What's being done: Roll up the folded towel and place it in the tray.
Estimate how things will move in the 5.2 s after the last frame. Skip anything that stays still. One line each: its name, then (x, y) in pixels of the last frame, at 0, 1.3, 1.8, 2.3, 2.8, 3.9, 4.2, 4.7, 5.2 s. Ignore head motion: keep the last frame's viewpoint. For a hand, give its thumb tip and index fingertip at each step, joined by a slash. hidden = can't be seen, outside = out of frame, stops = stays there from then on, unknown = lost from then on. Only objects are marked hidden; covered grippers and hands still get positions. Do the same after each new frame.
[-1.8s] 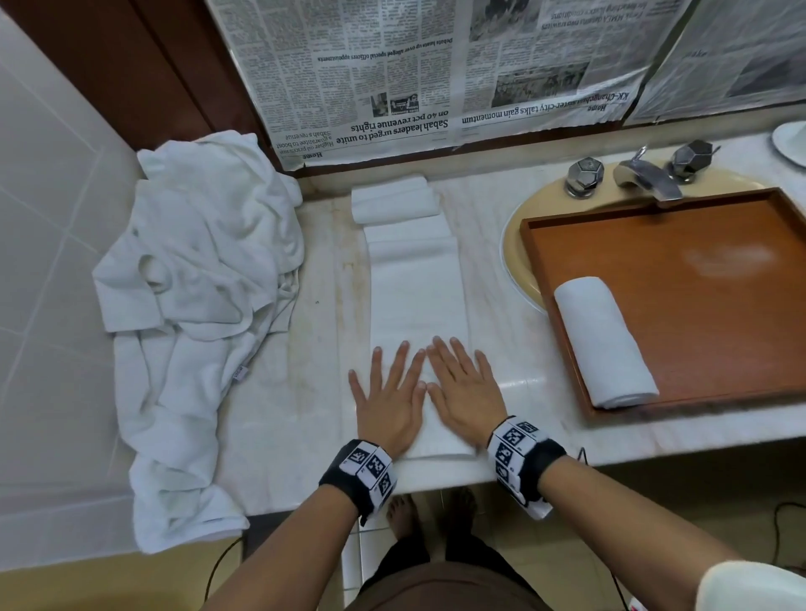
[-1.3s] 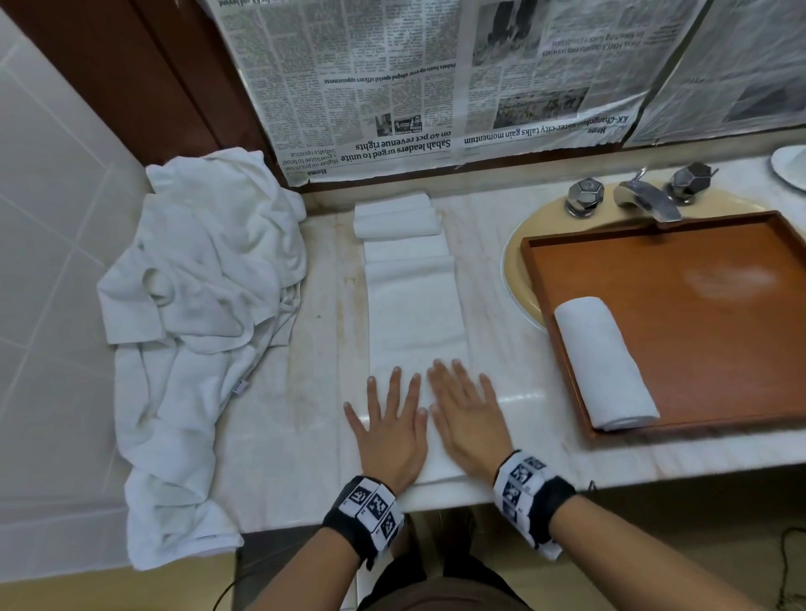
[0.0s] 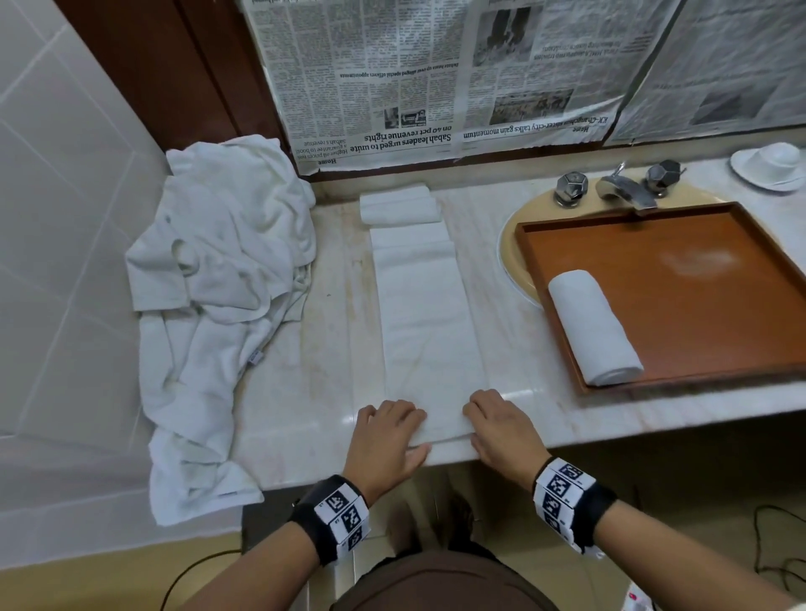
white hand towel: (424, 321) (431, 312) (429, 303) (432, 307) (431, 303) (432, 302) (430, 303) (429, 304) (431, 311)
left hand: (428, 452)/(423, 428) (414, 401)/(411, 386) (425, 411)/(420, 402) (417, 392)/(411, 395) (407, 381)/(408, 382) (424, 378)/(416, 373) (417, 375)/(410, 376) (425, 377)/(409, 364) (428, 403)/(407, 372)
right hand: (481, 450)/(474, 426) (479, 408)/(470, 398) (468, 394)/(468, 395) (476, 417)/(475, 400) (481, 369)/(470, 359) (482, 371)/(473, 359) (472, 397)/(472, 380) (474, 376)/(470, 371) (462, 394)/(463, 377)

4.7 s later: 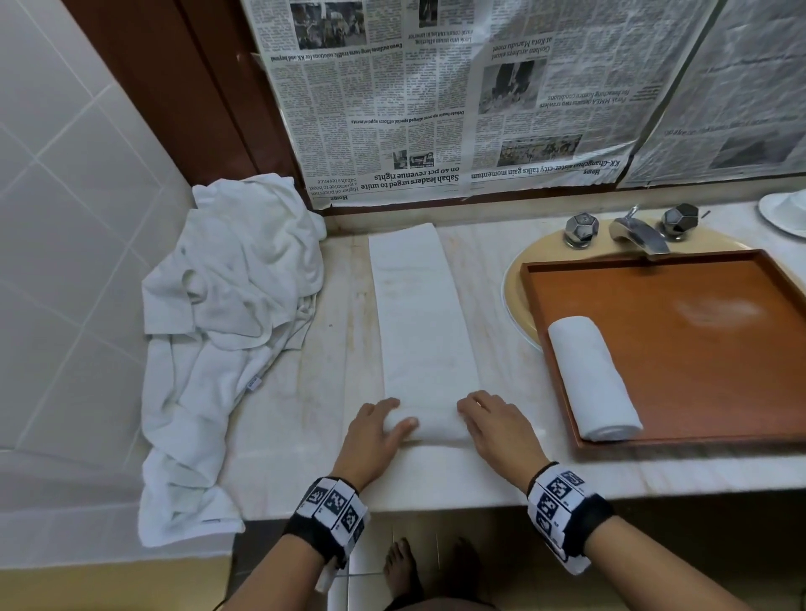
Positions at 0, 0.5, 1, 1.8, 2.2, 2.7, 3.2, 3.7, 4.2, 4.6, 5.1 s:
white hand towel: (422, 343) (423, 350) (423, 350) (425, 354) (422, 362) (424, 373) (427, 387) (426, 391) (426, 400) (424, 410) (425, 412)
left hand: (413, 418)/(400, 401) (413, 445)/(397, 410) (398, 410)/(386, 411) (424, 426)/(414, 394) (423, 428)/(410, 405) (424, 443)/(410, 416) (433, 442)/(418, 410) (438, 460)/(420, 413) (435, 448)/(415, 407) (429, 433)/(410, 417) (427, 448)/(414, 406)
right hand: (463, 420)/(461, 414) (449, 438)/(454, 419) (447, 441)/(450, 418) (441, 429)/(445, 399) (444, 434)/(456, 404) (441, 437)/(450, 408) (437, 431)/(446, 425) (442, 441)/(447, 420) (439, 443)/(446, 409) (441, 463)/(446, 412) (442, 455)/(445, 400)

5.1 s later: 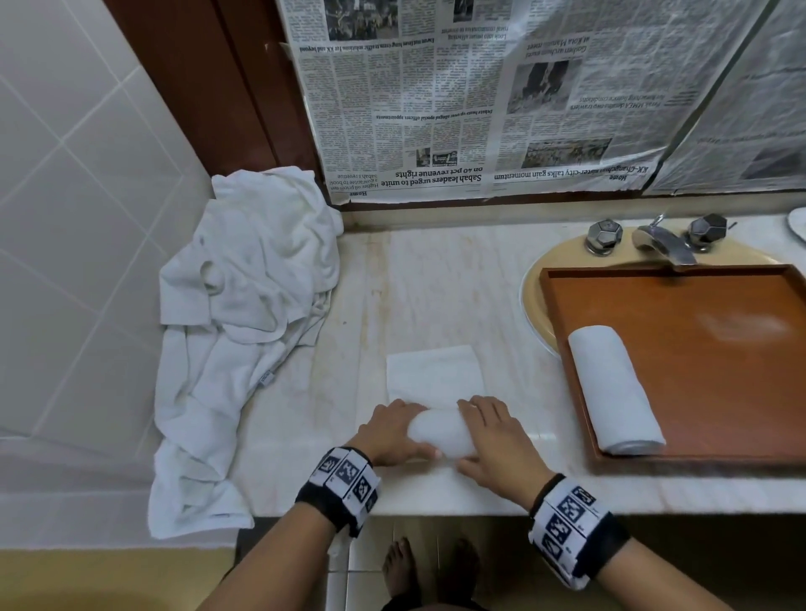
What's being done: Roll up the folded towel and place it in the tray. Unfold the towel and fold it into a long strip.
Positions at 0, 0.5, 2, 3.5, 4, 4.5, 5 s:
white hand towel: (440, 416) (441, 414) (440, 428) (650, 382) (625, 399) (621, 402) (627, 382)
left hand: (441, 453)/(428, 409) (442, 445)/(428, 405) (446, 419)/(415, 404) (719, 336)/(707, 322) (700, 347)/(675, 344) (696, 352)/(666, 342) (676, 337)/(651, 315)
right hand: (456, 461)/(460, 405) (453, 440)/(463, 395) (461, 445)/(464, 391) (714, 392)/(722, 395) (708, 392)/(705, 417) (709, 393)/(701, 419) (693, 380)/(700, 376)

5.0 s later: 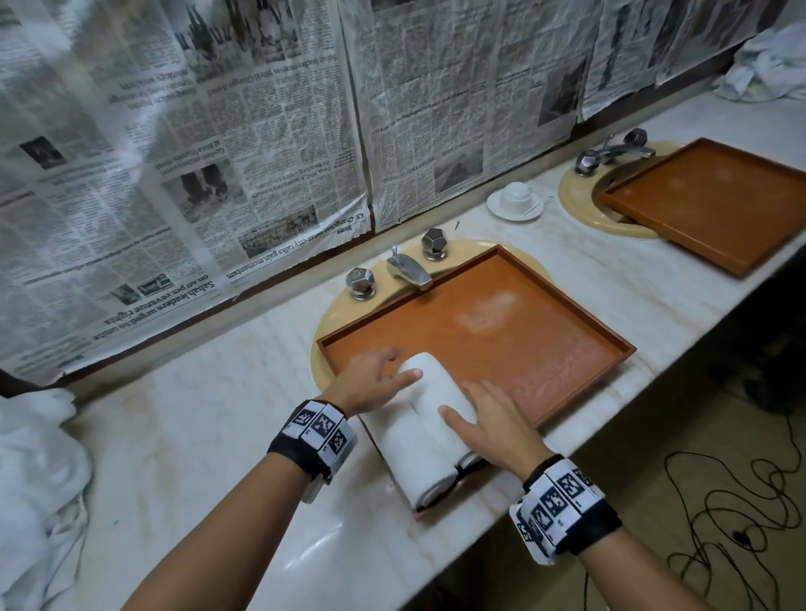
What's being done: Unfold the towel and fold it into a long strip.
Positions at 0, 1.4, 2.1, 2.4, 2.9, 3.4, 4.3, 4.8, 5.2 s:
white hand towel: (437, 401) (450, 365) stops
left hand: (420, 370)/(404, 352) outside outside outside outside outside outside outside outside
right hand: (444, 406)/(455, 391) outside outside outside outside outside outside outside outside

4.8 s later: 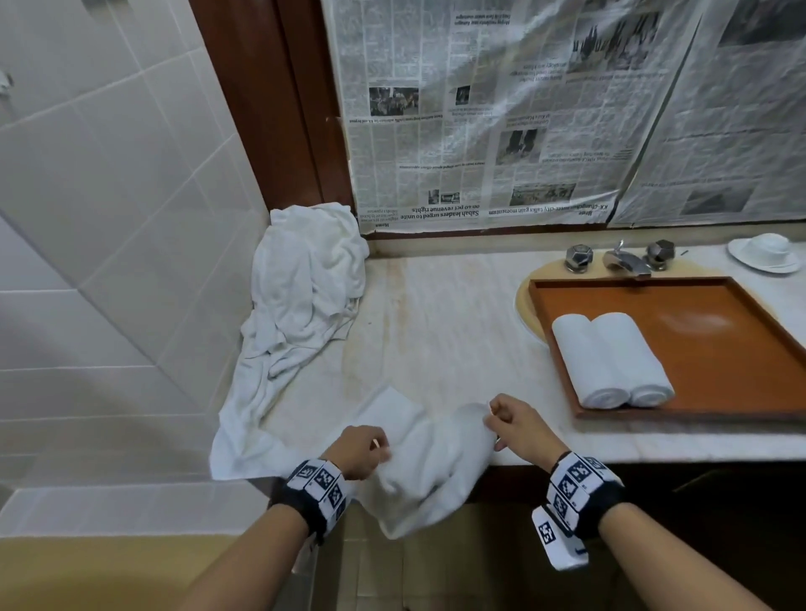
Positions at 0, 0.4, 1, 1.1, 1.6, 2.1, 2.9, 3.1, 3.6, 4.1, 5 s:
white hand towel: (422, 464) (440, 467) (463, 448) (458, 442) (451, 400) (442, 377) (439, 371) (439, 378) (435, 388) stops
left hand: (387, 449)/(384, 453) (400, 412)/(397, 417) (375, 409)/(375, 400) (375, 388)/(369, 389) (363, 302)/(358, 309) (353, 256)/(352, 260) (380, 261)/(383, 268) (378, 270)/(380, 276) (428, 280)/(427, 273) (412, 288)/(404, 280) (409, 324)/(401, 313)
right hand: (488, 418)/(493, 422) (514, 409)/(513, 412) (548, 379)/(550, 388) (553, 372)/(554, 379) (563, 300)/(562, 309) (532, 249)/(542, 262) (494, 257)/(497, 262) (491, 262)/(496, 266) (436, 279)/(435, 269) (457, 284)/(463, 283) (483, 324)/(489, 313)

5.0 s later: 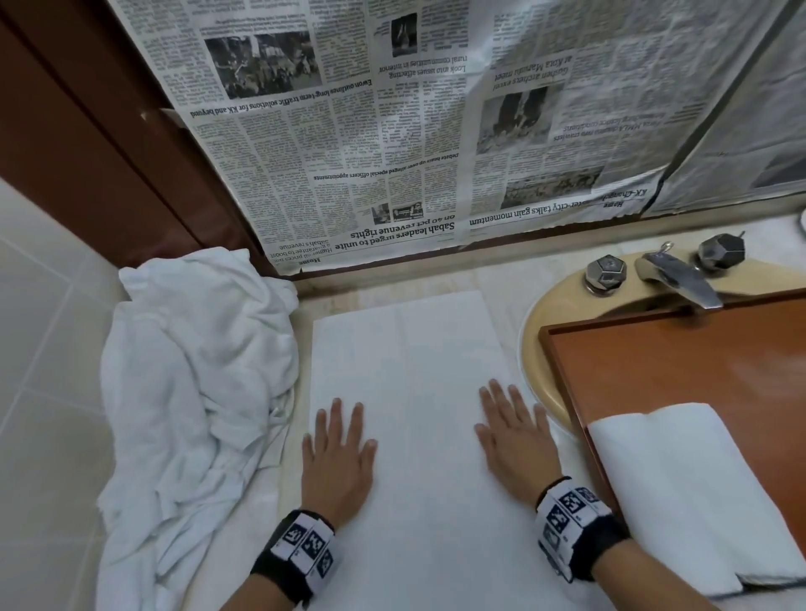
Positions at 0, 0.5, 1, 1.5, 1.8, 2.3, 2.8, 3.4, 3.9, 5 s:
white hand towel: (422, 454) (427, 462) (431, 461) (456, 461) (418, 454) (389, 391) (398, 413) (396, 453) stops
left hand: (369, 441)/(357, 405) (481, 338)/(493, 323) (486, 339)/(491, 338) (498, 329)/(507, 328) (430, 320)/(434, 317) (335, 360)/(330, 360) (331, 376)/(327, 373) (337, 394)/(336, 364) (356, 376)/(353, 347) (359, 426)/(360, 394)
right hand: (482, 424)/(486, 389) (520, 404)/(526, 405) (520, 413)/(520, 417) (534, 396)/(534, 404) (461, 395)/(466, 396) (346, 417)/(346, 415) (334, 435)/(344, 446) (377, 398)/(380, 363) (374, 361)/(377, 333) (424, 447)/(422, 411)

